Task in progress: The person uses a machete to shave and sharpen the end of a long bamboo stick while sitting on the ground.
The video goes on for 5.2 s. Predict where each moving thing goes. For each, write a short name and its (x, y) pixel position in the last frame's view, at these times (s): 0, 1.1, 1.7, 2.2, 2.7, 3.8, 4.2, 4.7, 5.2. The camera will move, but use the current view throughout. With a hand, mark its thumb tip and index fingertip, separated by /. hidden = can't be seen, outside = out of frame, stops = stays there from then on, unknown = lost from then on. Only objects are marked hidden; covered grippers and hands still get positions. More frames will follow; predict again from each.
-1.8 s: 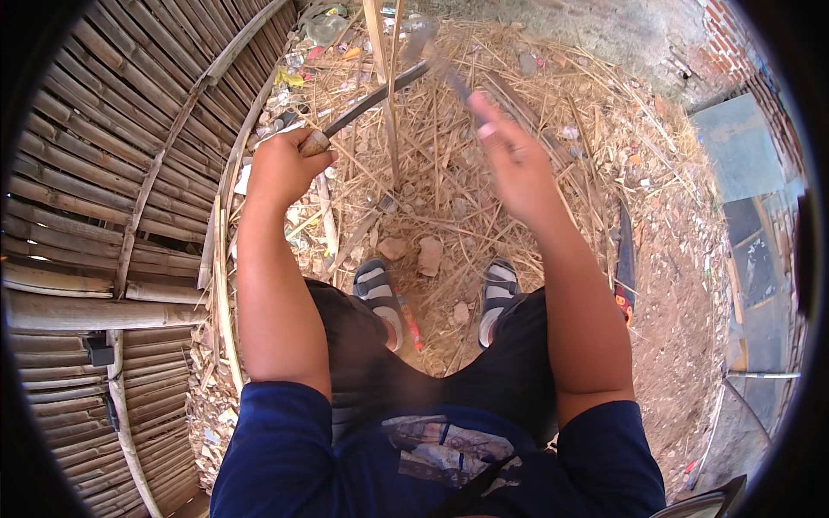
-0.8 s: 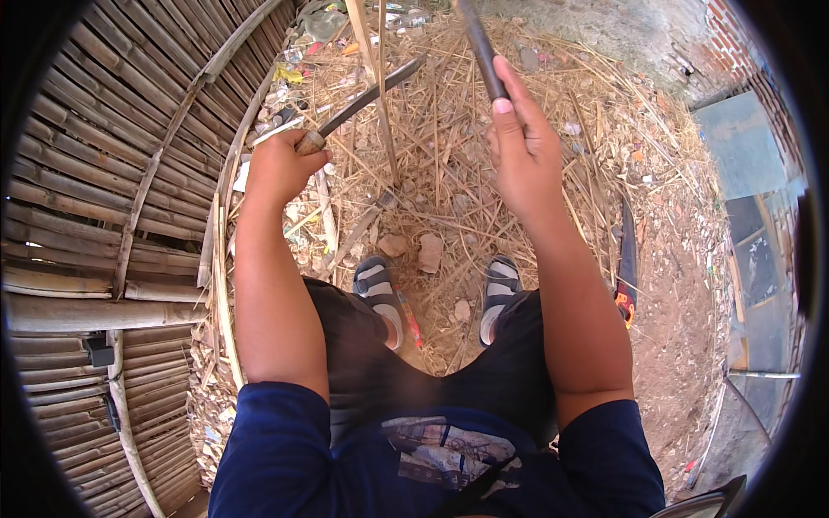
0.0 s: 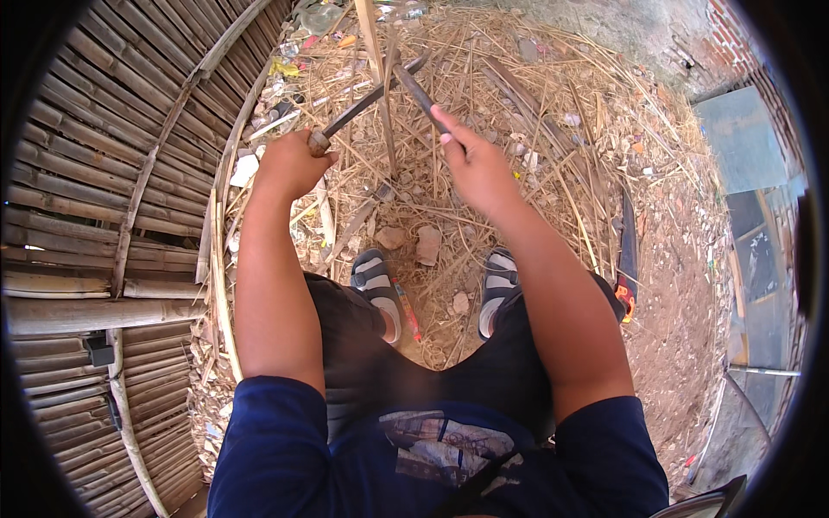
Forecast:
machete with wooden handle: (360, 105) (354, 101) (353, 105) (355, 102) (361, 105) (361, 104) (370, 85) (423, 104) (402, 105)
hammer with dark handle: (417, 93) (442, 57) (419, 82) (452, 44) (452, 28) (454, 67) (551, 56) (616, 80) (555, 85)
split bamboo stick: (382, 80) (375, 78) (376, 78) (374, 78) (376, 73) (371, 67) (385, 61) (443, 73) (419, 71)
left hand: (338, 157)/(312, 146) (332, 157)/(307, 141) (336, 156)/(311, 144) (336, 158)/(312, 146) (341, 156)/(319, 155) (341, 158)/(321, 148) (341, 141)/(319, 133) (383, 151)/(359, 142) (369, 159)/(349, 154)
right hand: (446, 140)/(439, 113) (460, 113)/(456, 78) (447, 127)/(442, 95) (460, 106)/(455, 71) (471, 100)/(474, 61) (472, 112)/(479, 100) (557, 103)/(529, 101) (608, 121)/(583, 116) (552, 132)/(560, 114)

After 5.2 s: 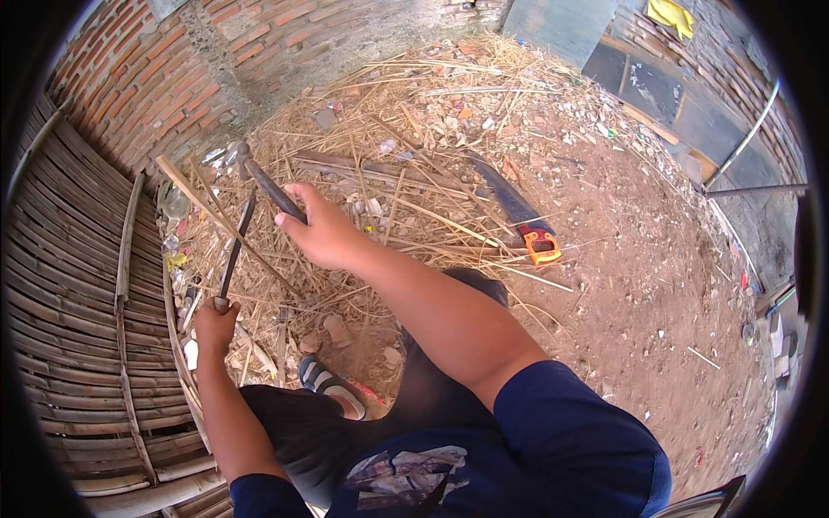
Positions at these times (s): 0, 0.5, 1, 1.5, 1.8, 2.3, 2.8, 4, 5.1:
machete with wooden handle: (233, 256) (224, 268) (221, 269) (220, 269) (221, 267) (219, 271) (228, 268) (226, 277) (229, 277)
hammer with dark handle: (267, 185) (239, 202) (234, 212) (236, 204) (221, 200) (234, 175) (230, 205) (235, 223) (235, 241)
split bamboo stick: (227, 227) (217, 238) (213, 243) (209, 239) (210, 236) (207, 238) (220, 236) (219, 244) (226, 248)
right hand: (283, 218)/(293, 194) (258, 237)/(255, 199) (256, 246)/(251, 208) (261, 241)/(246, 210) (255, 243)/(238, 212) (259, 218)/(249, 184) (258, 234)/(243, 203) (261, 240)/(257, 200) (264, 263)/(248, 240)

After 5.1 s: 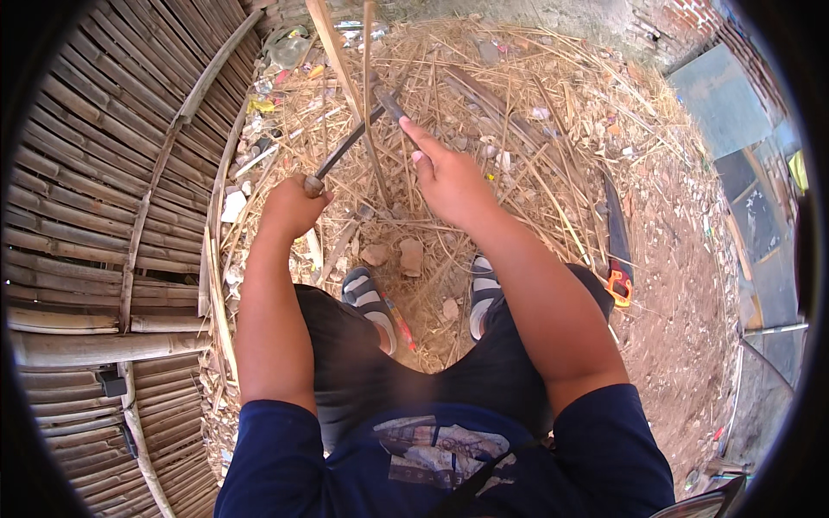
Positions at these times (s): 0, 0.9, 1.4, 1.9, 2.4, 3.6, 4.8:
machete with wooden handle: (345, 146) (341, 143) (335, 144) (328, 144) (331, 148) (343, 153) (354, 157)
hammer with dark handle: (395, 113) (417, 67) (401, 93) (390, 100) (385, 105) (395, 117) (400, 122)
split bamboo stick: (359, 114) (351, 114) (345, 111) (339, 112) (350, 110) (357, 118) (362, 125)
right hand: (418, 156)/(409, 120) (434, 123)/(431, 79) (422, 133)/(424, 90) (416, 140)/(405, 108) (410, 145)/(399, 116) (417, 153)/(406, 126) (416, 150)/(414, 128)

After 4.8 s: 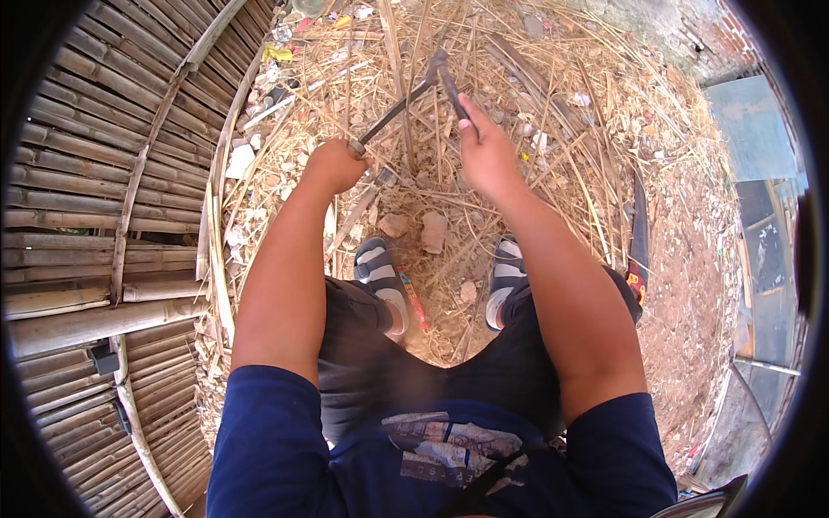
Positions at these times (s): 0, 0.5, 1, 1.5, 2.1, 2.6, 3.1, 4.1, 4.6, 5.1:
machete with wooden handle: (386, 119) (386, 118) (389, 130) (393, 130) (391, 137) (388, 139) (389, 148) (390, 169) (391, 173) (393, 176)
hammer with dark handle: (449, 88) (444, 101) (435, 102) (444, 75) (452, 61) (439, 61) (417, 88) (417, 141) (427, 150) (430, 170)
split bamboo stick: (399, 84) (396, 82) (396, 85) (403, 82) (396, 85) (392, 90) (390, 95) (391, 101) (397, 101) (388, 108)
left hand: (372, 162)/(348, 161) (373, 164)/(352, 160) (376, 172)/(358, 170) (377, 176)/(361, 174) (372, 178)/(357, 178) (371, 180)/(355, 180) (372, 188)/(360, 184) (375, 200)/(361, 198) (379, 206)/(364, 209) (381, 211)/(362, 216)
right hand: (465, 123)/(464, 97) (457, 128)/(459, 101) (451, 125)/(445, 106) (457, 116)/(452, 93) (459, 104)/(459, 81) (449, 94)/(448, 74) (429, 119)/(427, 97) (426, 160)/(426, 145) (434, 168)/(435, 156) (442, 182)/(441, 170)

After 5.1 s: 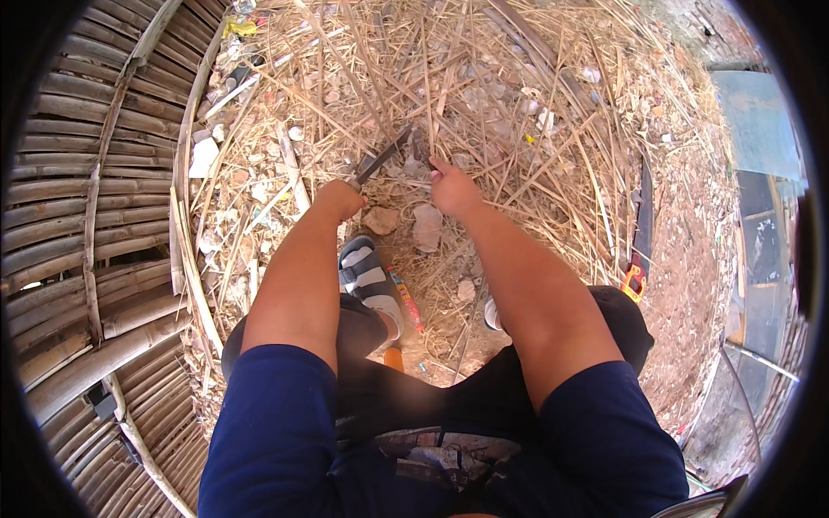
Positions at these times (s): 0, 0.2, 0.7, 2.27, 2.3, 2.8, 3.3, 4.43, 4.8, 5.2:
machete with wooden handle: (378, 161) (379, 159) (381, 164) (491, 90) (495, 91) (522, 114) (491, 155) (482, 150) (469, 174) (498, 194)
hammer with dark handle: (422, 155) (431, 107) (412, 105) (515, 211) (515, 213) (512, 202) (491, 200) (501, 199) (497, 204) (549, 178)
split bamboo stick: (370, 84) (388, 88) (382, 95) (322, 97) stops
long flat bamboo strip: (331, 219) (331, 219) (331, 219) (331, 219) (331, 219) (331, 219) (331, 219) (331, 219) (331, 219) (294, 277)
left hand: (366, 201)/(345, 208) (366, 199)/(346, 204) (366, 205)/(348, 210) (552, 143)/(559, 165) (560, 151)/(562, 171) (459, 247)/(442, 235) unknown
right hand: (436, 170)/(435, 154) (440, 137)/(441, 117) (421, 137)/(419, 116) (562, 194)/(538, 185) (566, 205)/(547, 195) (586, 223)/(587, 214) (525, 221)/(538, 207) (516, 210)/(528, 199) (495, 217)/(510, 207) (534, 244)/(548, 228)

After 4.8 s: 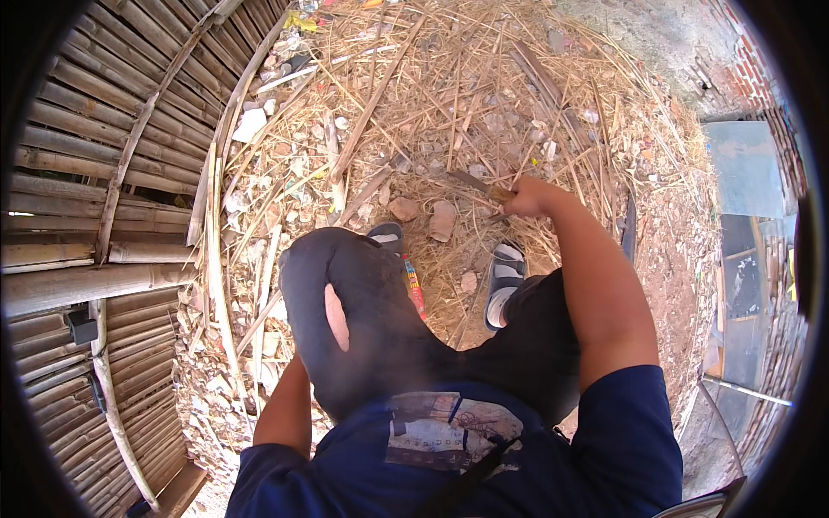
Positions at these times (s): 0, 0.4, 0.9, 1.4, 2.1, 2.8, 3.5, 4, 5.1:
machete with wooden handle: (481, 186) (504, 205) (511, 202) (487, 157) (441, 186) stops
hammer with dark handle: (501, 215) (547, 196) (546, 194) (517, 209) stops
long flat bamboo strip: (347, 215) (317, 244) (294, 239) (272, 246) (273, 263) hidden hidden hidden hidden
bunch of thin bamboo strips: hidden hidden hidden hidden hidden (196, 339) (196, 339) (197, 287) (213, 250)
left hand: (334, 323)/(328, 320) (313, 267)/(304, 260) (286, 263)/(279, 256) (265, 269)/(257, 263) (275, 280)/(262, 265) (289, 299)/(283, 285) (274, 303)/(267, 295) (216, 307)/(189, 292) (213, 331)/(189, 319)
right hand: (505, 211)/(517, 207) (536, 234)/(546, 226) (537, 229)/(549, 221) (509, 189)/(523, 185) (728, 319)/(711, 313) (653, 475)/(618, 486) (589, 445)/(588, 463) (601, 422)/(606, 430) (594, 401)/(602, 407)

